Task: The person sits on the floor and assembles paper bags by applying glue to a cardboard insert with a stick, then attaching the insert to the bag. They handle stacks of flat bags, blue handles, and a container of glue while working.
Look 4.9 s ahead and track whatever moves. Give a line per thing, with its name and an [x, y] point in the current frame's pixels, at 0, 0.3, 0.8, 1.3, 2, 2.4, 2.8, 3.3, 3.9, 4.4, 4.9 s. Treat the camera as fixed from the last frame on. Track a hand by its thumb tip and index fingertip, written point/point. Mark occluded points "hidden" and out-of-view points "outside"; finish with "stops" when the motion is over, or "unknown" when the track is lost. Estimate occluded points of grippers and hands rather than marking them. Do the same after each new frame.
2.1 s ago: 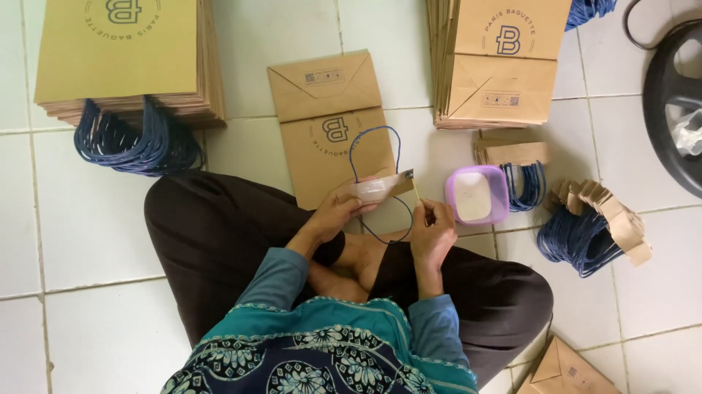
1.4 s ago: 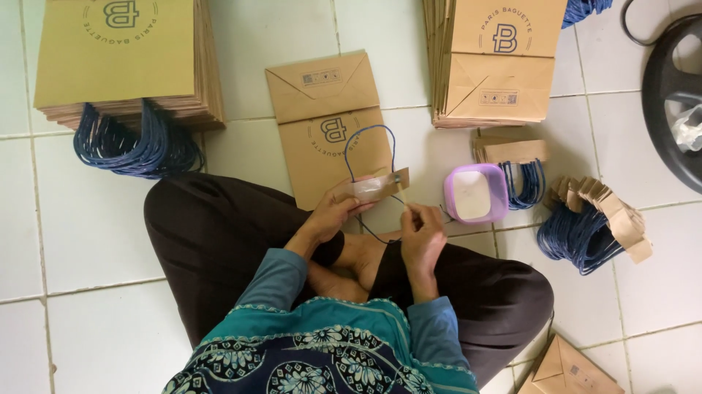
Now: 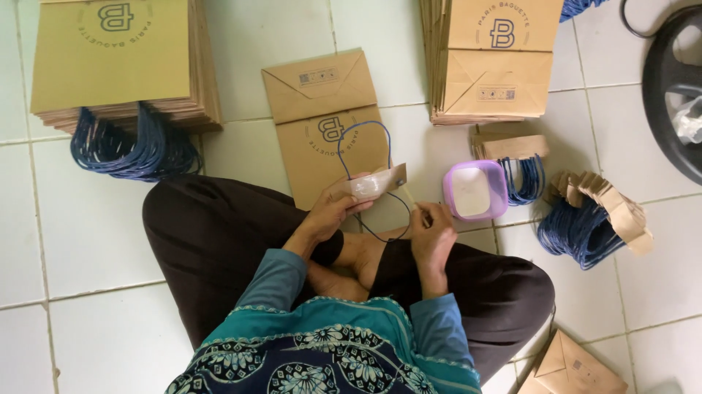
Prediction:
thin wooden glue stick: [410, 198] [470, 198] [488, 194] [418, 196] [428, 195] [416, 195] [411, 194] [415, 189] [425, 186] [408, 193] [408, 196]
right hand: [418, 211]/[419, 208] [475, 204]/[477, 200] [492, 203]/[492, 200] [427, 205]/[426, 201] [440, 206]/[438, 202] [427, 203]/[425, 200] [421, 202]/[419, 200] [425, 199]/[424, 196] [436, 196]/[434, 192] [418, 203]/[419, 200] [418, 204]/[419, 202]

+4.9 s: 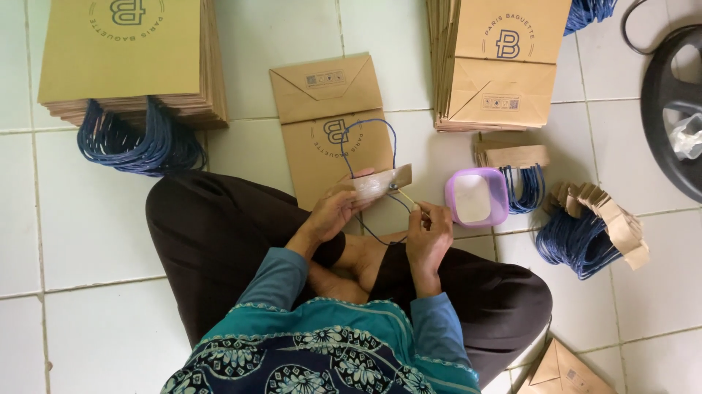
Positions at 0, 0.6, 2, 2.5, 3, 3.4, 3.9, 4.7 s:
thin wooden glue stick: [408, 199] [388, 204] [367, 204] [387, 196] [359, 210] [357, 209] [354, 211] [364, 210]
left hand: [359, 192]/[368, 167] [349, 175]/[367, 166] [349, 174]/[374, 176] [335, 167]/[375, 174] [342, 172]/[366, 165] [342, 170]/[367, 164] [339, 170]/[366, 163] [327, 166]/[360, 164]
right hand: [419, 208]/[419, 206] [398, 215]/[396, 212] [376, 213]/[373, 207] [395, 204]/[395, 204] [369, 220]/[366, 211] [365, 216]/[362, 214] [364, 217]/[363, 217] [372, 216]/[370, 212]

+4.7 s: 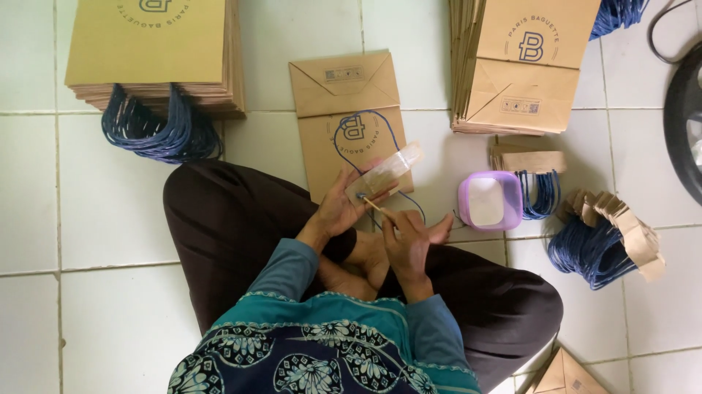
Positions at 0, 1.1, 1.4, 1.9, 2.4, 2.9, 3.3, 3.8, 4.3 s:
blue cord handle with cardboard strip: [385, 173] [393, 177] [406, 186] [466, 174] [452, 175] [413, 178] [352, 200] [375, 171] [373, 178]
blue cord handle with cardboard strip: [393, 194] [395, 201] [389, 202] [381, 191] [344, 114] [337, 104] stops
thin wooden glue stick: [377, 208] [490, 208] [477, 212] stops
flat brown paper bag: [350, 125] [350, 125] [350, 125] [350, 125] [350, 125] [350, 125] [343, 104] stops
left hand: [342, 162]/[376, 162] [356, 173]/[389, 166] [392, 235]/[408, 198] [361, 210]/[360, 189] [317, 130]/[288, 101] [353, 178]/[350, 172] [351, 161]/[353, 155] [354, 162]/[356, 158] [359, 170]/[359, 168]
right hand: [385, 214]/[383, 210] [496, 203]/[503, 200] [422, 208]/[430, 195] [487, 204]/[489, 207] [474, 205]/[474, 208] [436, 200]/[437, 200] [382, 205]/[384, 203] [406, 184]/[408, 182] [391, 183]/[395, 179]

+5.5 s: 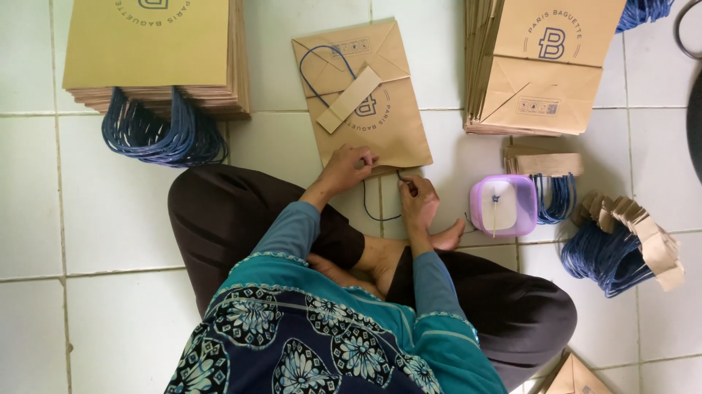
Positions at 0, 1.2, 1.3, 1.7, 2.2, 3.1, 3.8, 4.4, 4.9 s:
blue cord handle with cardboard strip: [383, 177] [384, 177] [384, 176] [384, 175] [372, 195] [369, 199] [382, 186] stops
blue cord handle with cardboard strip: [348, 100] [348, 100] [348, 100] [348, 100] [348, 100] [348, 100] [348, 100] [409, 160] [418, 201]
left hand: [371, 169]/[370, 167] [372, 171]/[371, 167] [372, 170]/[371, 167] [371, 169]/[371, 167] [372, 173]/[383, 151] [379, 163]/[382, 137] [354, 131]/[351, 117] [386, 184]/[374, 163] [410, 194]/[421, 188]
right hand: [401, 182]/[403, 178] [367, 193]/[365, 187] [367, 192]/[365, 186] [368, 192]/[366, 185] [375, 172]/[385, 152] [378, 170]/[380, 147] [375, 176]/[381, 152] [406, 164]/[406, 167] [484, 209]/[494, 204]

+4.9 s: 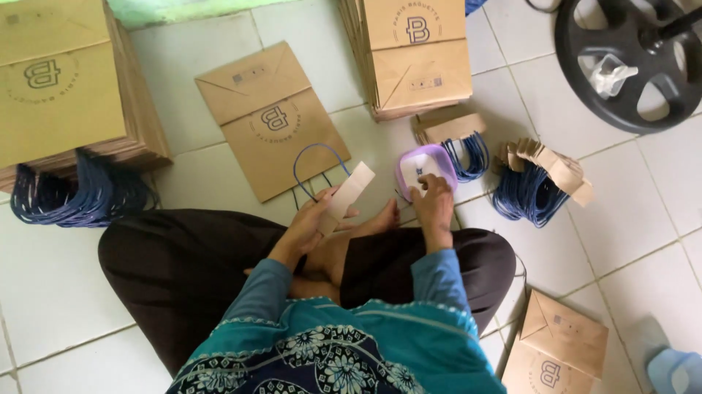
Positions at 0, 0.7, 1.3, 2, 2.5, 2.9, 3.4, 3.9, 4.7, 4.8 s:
thin wooden glue stick: [422, 182] [428, 182] [376, 194] [384, 187] [385, 186] [385, 186] [384, 187] [385, 188] [426, 192] [426, 192]
right hand: [412, 189]/[420, 182] [431, 189]/[429, 186] [389, 204]/[386, 196] [396, 203]/[392, 195] [398, 201]/[394, 194] [399, 199]/[395, 190] [398, 202]/[394, 192] [401, 201]/[397, 193] [430, 195]/[429, 194] [430, 194]/[429, 193]

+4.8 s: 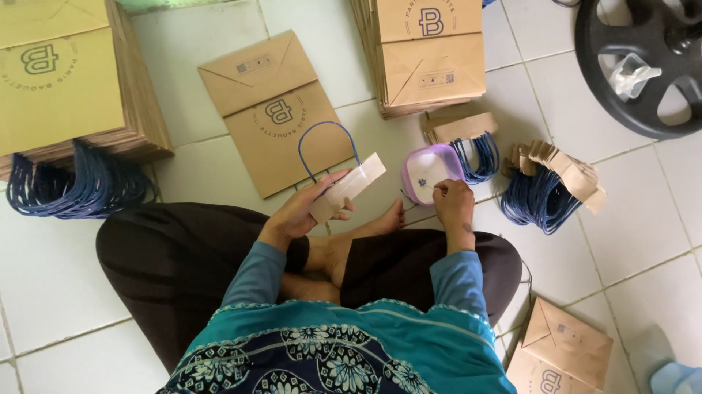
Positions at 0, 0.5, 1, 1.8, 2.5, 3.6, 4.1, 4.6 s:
thin wooden glue stick: [433, 187] [442, 170] [397, 188] [374, 201] [400, 189] [380, 198] [377, 199] [373, 198]
right hand: [437, 190]/[437, 189] [453, 185]/[451, 177] [410, 196]/[407, 191] [388, 210]/[384, 206] [411, 196]/[409, 192] [393, 207]/[390, 201] stops

